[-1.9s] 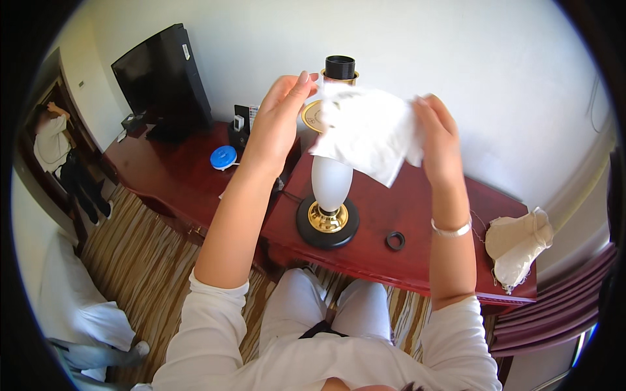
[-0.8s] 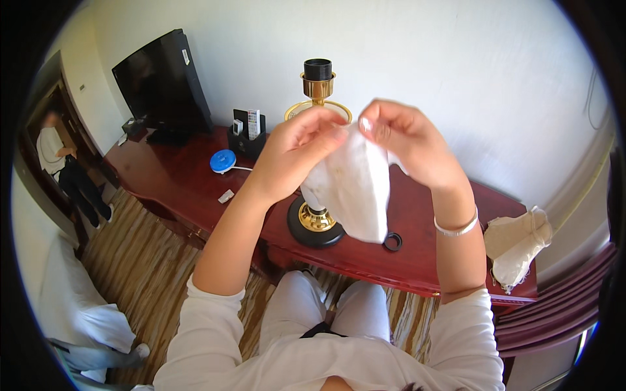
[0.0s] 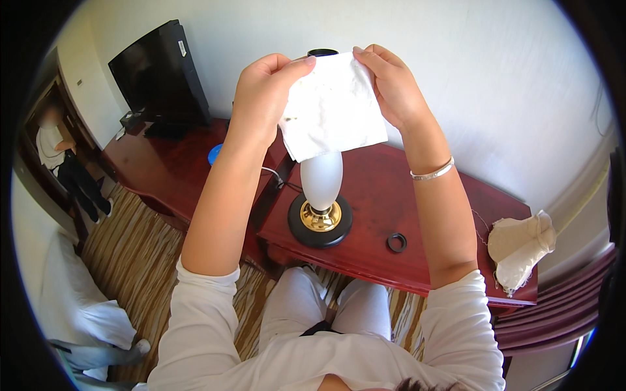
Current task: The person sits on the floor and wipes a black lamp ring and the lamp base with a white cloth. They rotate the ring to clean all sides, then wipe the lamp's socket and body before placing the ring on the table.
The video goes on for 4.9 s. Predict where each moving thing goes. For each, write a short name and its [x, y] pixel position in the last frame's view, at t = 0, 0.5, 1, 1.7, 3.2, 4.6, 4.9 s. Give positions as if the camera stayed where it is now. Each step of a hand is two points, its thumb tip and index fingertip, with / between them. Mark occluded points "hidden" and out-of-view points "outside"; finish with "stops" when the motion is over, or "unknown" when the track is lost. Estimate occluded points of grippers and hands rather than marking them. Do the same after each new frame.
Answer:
white cloth: [331, 108] [325, 109] [336, 108] [324, 107] [352, 160] [416, 242] [403, 291]
left hand: [311, 61]/[302, 78] [303, 61]/[290, 77] [311, 69]/[299, 85] [293, 68]/[296, 73] [322, 127]/[326, 132] [316, 102]/[317, 77] [303, 110]/[346, 77]
right hand: [358, 49]/[360, 65] [349, 47]/[350, 63] [350, 51]/[352, 66] [354, 61]/[342, 68] [375, 88]/[370, 107] [438, 201]/[429, 212] [427, 259]/[420, 269]

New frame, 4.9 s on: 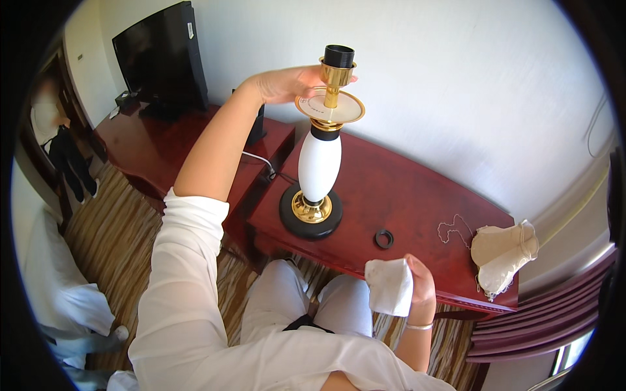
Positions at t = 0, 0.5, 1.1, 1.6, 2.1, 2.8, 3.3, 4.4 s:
white cloth: [389, 285] [379, 293] [377, 300] [369, 300] [350, 303] [353, 272] [343, 129] [346, 114]
left hand: [313, 98]/[353, 75] [328, 147]/[347, 131] [346, 135]/[345, 125] [352, 119]/[331, 118] [354, 130]/[345, 120] [348, 178]/[333, 165] [339, 85]/[340, 95] [339, 64]/[337, 77]
right hand: [413, 255]/[406, 265] [399, 270]/[394, 273] [392, 276]/[389, 282] [379, 276]/[376, 281] [352, 277]/[350, 280] [357, 248]/[357, 248] [383, 91]/[376, 105] [388, 73]/[372, 82]

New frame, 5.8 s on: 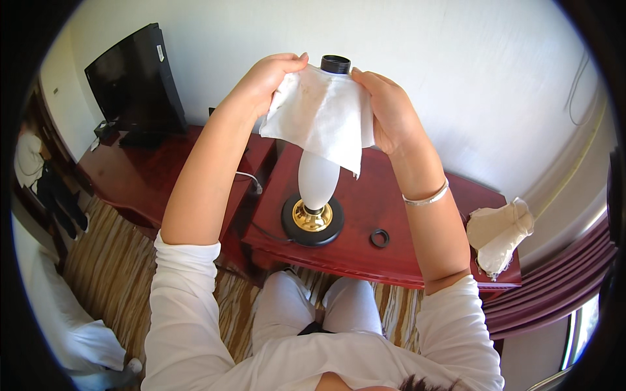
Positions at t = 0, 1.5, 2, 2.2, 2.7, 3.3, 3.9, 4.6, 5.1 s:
white cloth: [321, 115] [323, 115] [320, 118] [321, 112] [324, 112] [321, 112] [321, 116] [327, 101] [323, 102]
left hand: [307, 58]/[310, 67] [310, 55]/[309, 70] [298, 53]/[299, 71] [300, 52]/[300, 69] [306, 52]/[306, 63] [296, 52]/[297, 68] [303, 64]/[301, 76] [312, 53]/[308, 64] [311, 48]/[306, 65]
right hand: [359, 71]/[345, 82] [367, 74]/[348, 84] [360, 77]/[343, 86] [359, 69]/[345, 79] [361, 69]/[350, 78] [359, 72]/[348, 85] [369, 71]/[355, 82] [361, 61]/[355, 77] [356, 61]/[360, 80]

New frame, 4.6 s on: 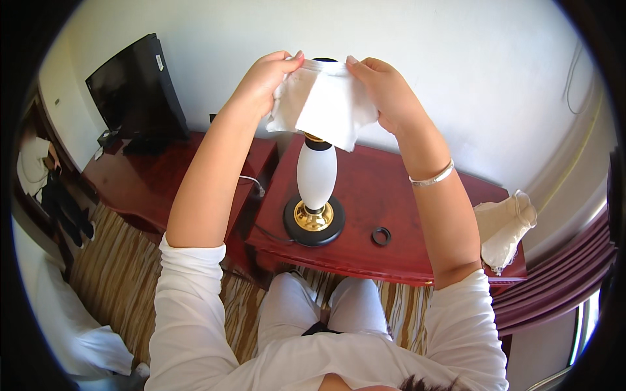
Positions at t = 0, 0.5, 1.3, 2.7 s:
white cloth: [321, 101] [317, 103] [327, 291] [389, 162]
left hand: [304, 55]/[301, 66] [303, 51]/[300, 67] [323, 263]/[313, 258] [320, 159]/[289, 129]
right hand: [351, 60]/[347, 76] [346, 61]/[352, 78] [349, 286]/[342, 276] [429, 158]/[401, 143]

